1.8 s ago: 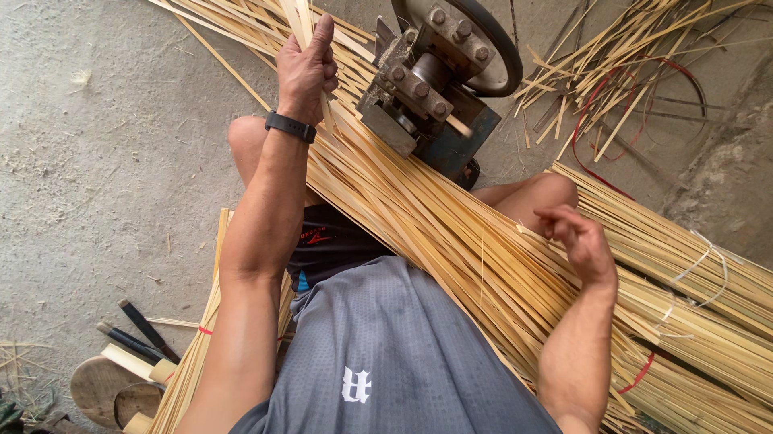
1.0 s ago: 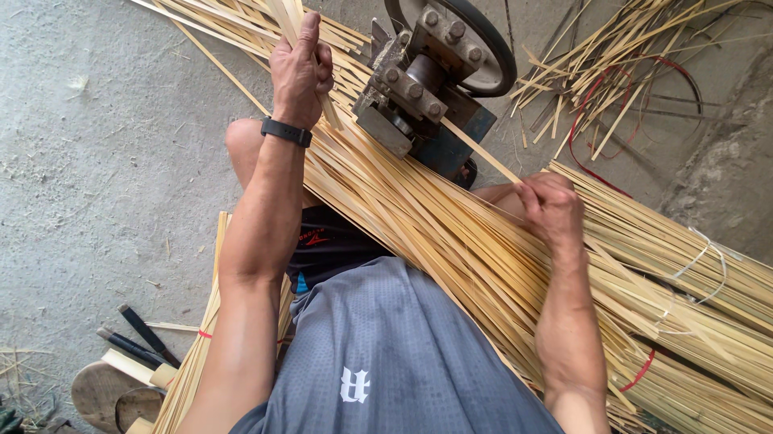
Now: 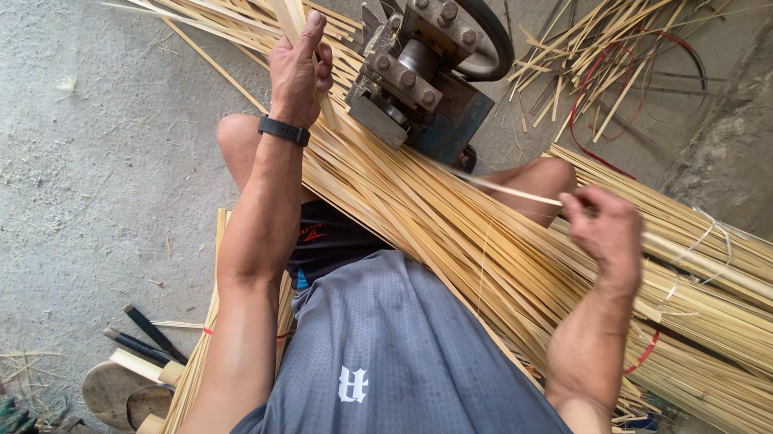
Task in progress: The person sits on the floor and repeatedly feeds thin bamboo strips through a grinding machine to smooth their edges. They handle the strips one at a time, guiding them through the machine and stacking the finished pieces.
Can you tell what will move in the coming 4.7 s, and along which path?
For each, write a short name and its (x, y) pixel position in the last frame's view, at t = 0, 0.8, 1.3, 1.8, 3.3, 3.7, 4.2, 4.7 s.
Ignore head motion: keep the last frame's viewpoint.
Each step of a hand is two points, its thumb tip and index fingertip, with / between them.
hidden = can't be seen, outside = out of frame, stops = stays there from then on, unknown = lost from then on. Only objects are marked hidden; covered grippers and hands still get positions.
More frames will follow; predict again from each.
small bunch of thin bamboo strips: (292, 22) (433, 113) (39, 184) (91, 222) (82, 171) stops
thin bamboo strip: (556, 203) (575, 75) hidden hidden hidden hidden hidden hidden
thin bamboo strip: hidden hidden hidden hidden hidden (569, 194) (474, 140) hidden
left hand: (315, 17)/(317, 35) (443, 159)/(465, 149) (70, 184)/(72, 170) (183, 247)/(153, 259) (289, 102)/(273, 84) (308, 105)/(300, 93) (330, 93)/(325, 81) (328, 92)/(323, 80)
right hand: (566, 200)/(572, 199) (713, 43)/(677, 49) (509, 154)/(503, 149) (473, 189)/(474, 175) (470, 215)/(476, 210) (584, 196)/(584, 203) (510, 173)/(509, 174) (467, 193)/(468, 186)

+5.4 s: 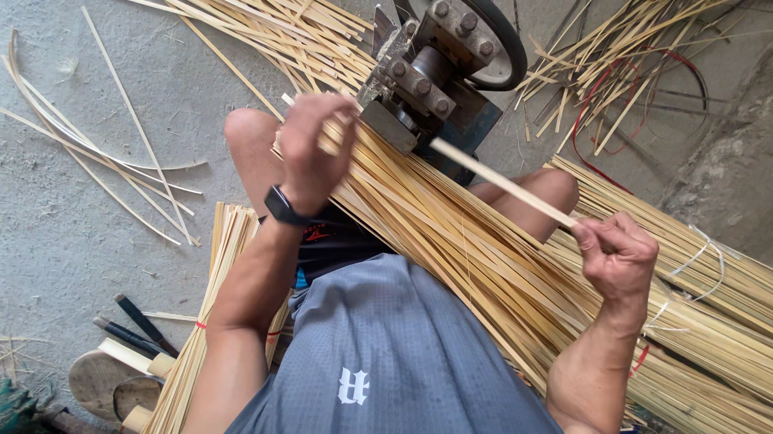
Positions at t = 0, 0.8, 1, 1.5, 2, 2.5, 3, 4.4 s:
pale bamboo strip: (543, 207) (68, 145) (59, 158) (92, 96) stops
thin bamboo strip: hidden hidden (526, 206) (560, 196) (456, 119) hidden hidden hidden
thin bamboo strip: hidden hidden hidden hidden hidden (490, 197) (572, 195) hidden
left hand: (362, 112)/(357, 97) (61, 149)/(63, 141) (73, 173)/(30, 190) (213, 101)/(195, 89) (329, 51)/(321, 38) (332, 55)/(326, 44) (336, 55)/(330, 43) (345, 50)/(338, 36)
right hand: (573, 223)/(581, 214) (481, 192)/(484, 196) (526, 205)/(528, 205) (553, 195)/(565, 188) (521, 171)/(526, 169) (469, 190)/(468, 185) (558, 186)/(566, 177) (462, 218)/(471, 205)

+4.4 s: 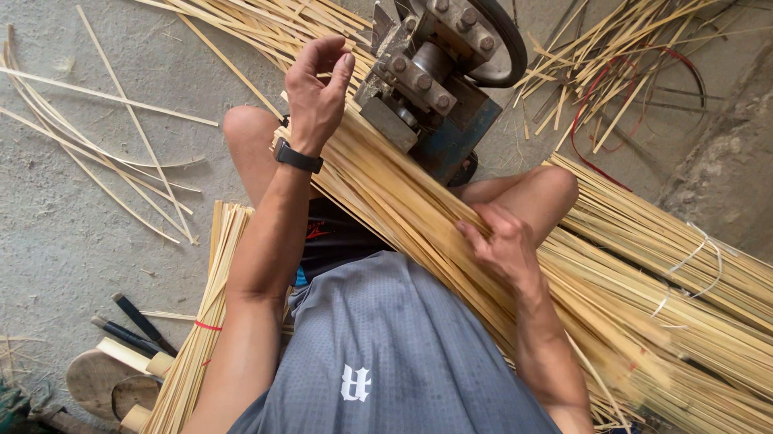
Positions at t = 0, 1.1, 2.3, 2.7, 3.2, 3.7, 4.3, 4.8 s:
pale bamboo strip: hidden hidden (515, 220) (500, 140) (86, 89) (137, 96) (145, 91) (145, 91)
thin bamboo strip: hidden hidden hidden hidden hidden (503, 207) (583, 207) (480, 137)
left hand: (349, 55)/(343, 41) (343, 65)/(338, 53) (386, 108)/(380, 93) (334, 119)/(332, 108) (112, 124)/(126, 113) (114, 154)/(78, 151) (269, 74)/(254, 57) (286, 91)/(277, 77)
right hand: (465, 223)/(473, 210) (522, 168)/(524, 169) (506, 222)/(513, 209) (586, 182)/(586, 177) (509, 200)/(515, 198) (493, 202)/(496, 200) (577, 203)/(587, 198) (519, 166)/(521, 167)

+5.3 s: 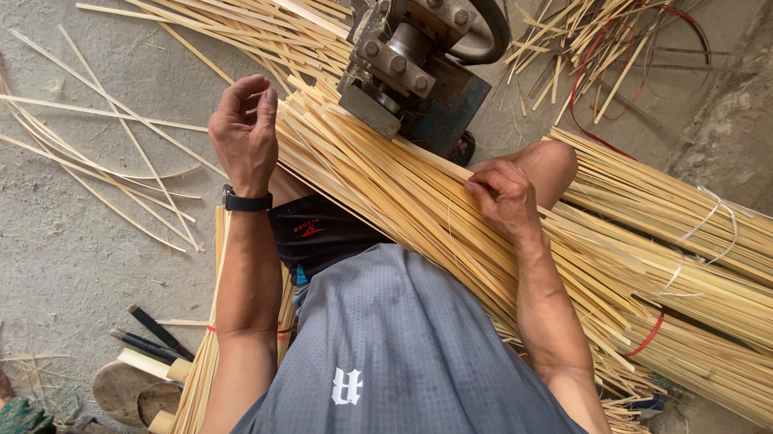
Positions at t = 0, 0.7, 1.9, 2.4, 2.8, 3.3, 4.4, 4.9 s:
thin bamboo strip: (495, 189) (522, 157) hidden hidden hidden hidden hidden hidden
thin bamboo strip: hidden hidden (519, 194) (560, 188) (456, 111) hidden hidden hidden
pale bamboo strip: hidden hidden hidden (448, 171) (448, 171) (451, 169) (415, 187) (380, 175)
thin bamboo strip: hidden hidden hidden hidden hidden (513, 175) (456, 114) hidden
left hand: (271, 91)/(263, 81) (277, 90)/(270, 82) (281, 92)/(276, 86) (290, 96)/(282, 84) (317, 109)/(307, 93) (347, 134)/(349, 130) (276, 116)/(285, 115) (198, 95)/(211, 88)
right hand: (467, 182)/(471, 179) (528, 157)/(533, 167) (508, 194)/(505, 192) (509, 146)/(512, 148) (486, 133)/(488, 139) (496, 164)/(496, 164) (480, 134)/(480, 139) (484, 215)/(475, 198)

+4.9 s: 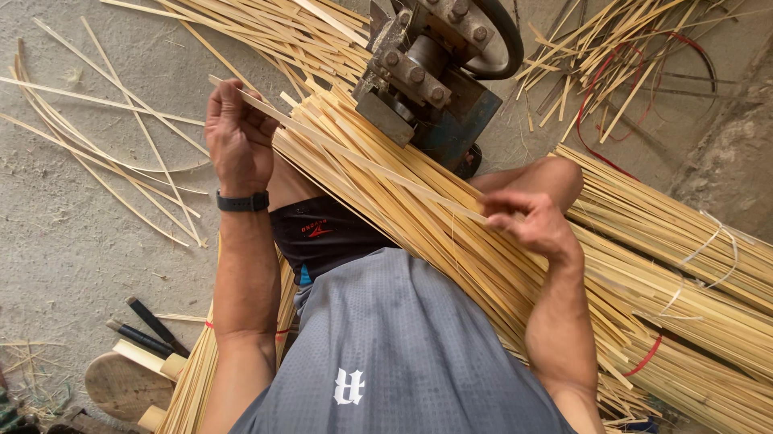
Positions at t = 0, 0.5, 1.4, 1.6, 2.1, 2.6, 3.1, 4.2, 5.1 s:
pale bamboo strip: (393, 177) (452, 72) (122, 124) (115, 123) (119, 89) stops
thin bamboo strip: hidden hidden hidden hidden (571, 197) (457, 115) (319, 14) (311, 23) (315, 22)
thin bamboo strip: hidden hidden hidden hidden hidden hidden (503, 202) (477, 118) hidden
left hand: (221, 90)/(234, 84) (317, 153)/(333, 141) (151, 198)/(121, 210) (200, 171)/(185, 172) (267, 76)/(261, 65) (356, 34)/(338, 28) (352, 21)/(346, 13) (333, 26)/(336, 30) (335, 15)/(339, 16)
right hand: (493, 223)/(484, 206) (577, 164)/(563, 171) (479, 197)/(478, 191) (500, 205)/(502, 198) (571, 192)/(571, 193) (514, 161)/(516, 163) (483, 197)/(486, 191) (519, 158)/(518, 156) (531, 191)/(531, 185)

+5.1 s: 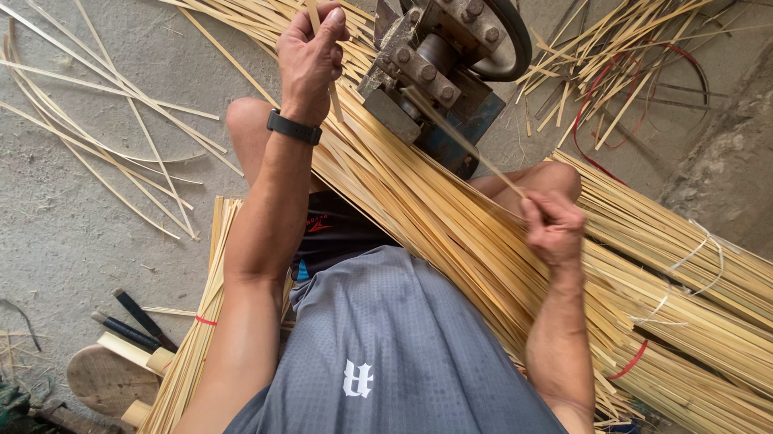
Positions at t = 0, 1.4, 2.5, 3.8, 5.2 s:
left hand: (335, 13)/(339, 13) (324, 30)/(326, 29) (333, 29)/(336, 26) (333, 33)/(336, 30) (341, 38)/(345, 37)
right hand: (524, 199)/(524, 193) (505, 144)/(508, 146) (576, 196)/(580, 199) (527, 200)/(523, 197) (465, 185)/(468, 183)

